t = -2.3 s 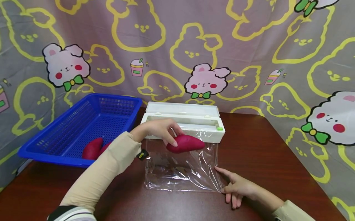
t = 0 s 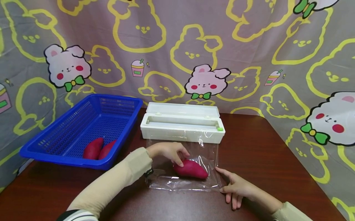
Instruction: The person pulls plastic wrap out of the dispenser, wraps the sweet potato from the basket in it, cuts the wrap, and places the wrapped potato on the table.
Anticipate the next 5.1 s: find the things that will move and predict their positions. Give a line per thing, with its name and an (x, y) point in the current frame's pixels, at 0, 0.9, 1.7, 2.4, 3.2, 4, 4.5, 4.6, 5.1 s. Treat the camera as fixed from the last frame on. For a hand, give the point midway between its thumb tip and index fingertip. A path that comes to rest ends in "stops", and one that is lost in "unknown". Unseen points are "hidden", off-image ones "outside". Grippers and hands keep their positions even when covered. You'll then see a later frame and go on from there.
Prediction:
purple-red sweet potato: (191, 169) (192, 165) (192, 165) (194, 164) (194, 159) (195, 155) (194, 151) (194, 149) (193, 144)
clear plastic wrap sheet: (184, 165) (185, 160) (186, 156) (186, 154) (186, 151) (186, 148) (187, 145) (187, 144) (187, 142)
left hand: (186, 162) (146, 193) (152, 177) (153, 169) (158, 155) (165, 155) (163, 153) (163, 151) (163, 144)
right hand: (218, 180) (220, 175) (223, 176) (225, 172) (219, 159) (213, 164) (212, 157) (213, 155) (211, 145)

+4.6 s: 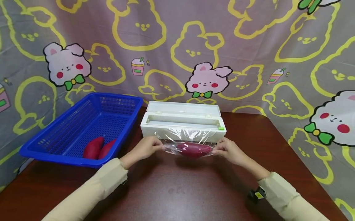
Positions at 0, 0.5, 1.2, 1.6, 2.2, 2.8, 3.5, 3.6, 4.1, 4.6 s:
purple-red sweet potato: (194, 149) (194, 144) (193, 141) (192, 140) (190, 144) (190, 146) (190, 147) (190, 147) (202, 149) (202, 149)
clear plastic wrap sheet: (187, 144) (188, 142) (189, 139) (188, 139) (188, 142) (189, 145) (188, 145) (189, 145) (204, 148) (204, 148)
left hand: (164, 150) (163, 144) (172, 140) (173, 143) (175, 146) (176, 146) (170, 147) (171, 146) (198, 133) (217, 127)
right hand: (213, 155) (212, 145) (206, 141) (206, 141) (204, 147) (205, 149) (205, 148) (207, 146) (220, 129) (219, 128)

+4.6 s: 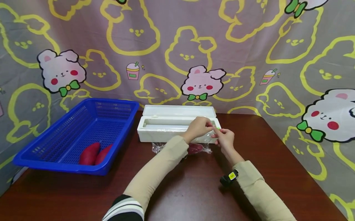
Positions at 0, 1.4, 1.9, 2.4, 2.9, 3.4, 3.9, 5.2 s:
green slide cutter: (217, 129) (217, 129) (217, 129) (218, 129) (217, 129) (212, 131) (203, 129) (198, 128)
left hand: (213, 128) (216, 126) (215, 126) (217, 128) (216, 129) (210, 129) (201, 129) (196, 130)

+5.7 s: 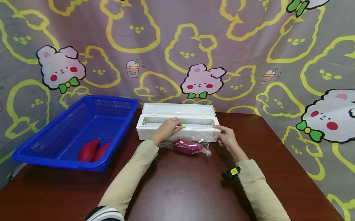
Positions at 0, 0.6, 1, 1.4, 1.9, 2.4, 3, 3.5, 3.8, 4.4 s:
purple-red sweet potato: (188, 146) (188, 146) (188, 146) (188, 146) (188, 146) (188, 146) (188, 146) (185, 148) (184, 158) (182, 157)
clear plastic wrap sheet: (186, 145) (186, 145) (186, 145) (186, 145) (186, 145) (186, 145) (186, 145) (183, 146) (183, 154) (183, 157)
green slide cutter: (183, 126) (167, 126) (155, 125) (146, 125) (140, 125) stops
left hand: (182, 127) (166, 127) (153, 126) (144, 125) (136, 126) (146, 134) (146, 141) (154, 137) (152, 149) (179, 145)
right hand: (214, 130) (214, 130) (213, 130) (214, 130) (213, 130) (214, 131) (217, 134) (209, 137) (214, 146) (198, 150)

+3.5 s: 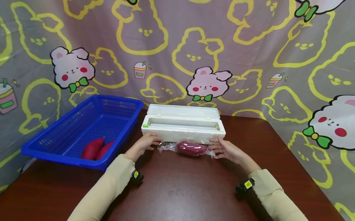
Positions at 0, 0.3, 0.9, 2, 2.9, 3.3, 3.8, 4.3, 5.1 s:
purple-red sweet potato: (191, 148) (191, 155) (190, 158) (194, 159) (193, 168) (194, 166) (193, 171) (192, 168) (195, 152)
clear plastic wrap sheet: (187, 147) (188, 155) (188, 158) (194, 158) (195, 168) (193, 165) (191, 170) (192, 166) (197, 152)
left hand: (159, 138) (157, 149) (183, 146) (185, 160) (180, 167) (179, 167) (177, 170) (176, 168) (187, 154)
right hand: (214, 139) (218, 148) (202, 152) (202, 158) (202, 167) (203, 169) (205, 174) (206, 165) (206, 152)

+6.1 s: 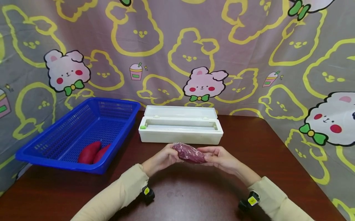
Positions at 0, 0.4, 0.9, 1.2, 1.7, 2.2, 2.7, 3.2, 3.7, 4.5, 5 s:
purple-red sweet potato: (190, 153) (190, 155) (200, 148) (212, 141) (233, 129) (237, 133) (238, 136) (235, 139) (237, 139) (238, 135) (238, 133)
clear plastic wrap sheet: (190, 153) (190, 155) (200, 148) (212, 141) (232, 128) (237, 133) (238, 136) (235, 139) (237, 139) (238, 135) (239, 132)
left hand: (183, 154) (185, 150) (184, 152) (185, 155) (185, 157) (185, 157) (185, 156) (187, 156) (182, 151) (157, 128) (157, 129)
right hand: (200, 155) (198, 157) (208, 152) (220, 147) (238, 135) (240, 137) (240, 138) (239, 139) (241, 135) (216, 127) (208, 128)

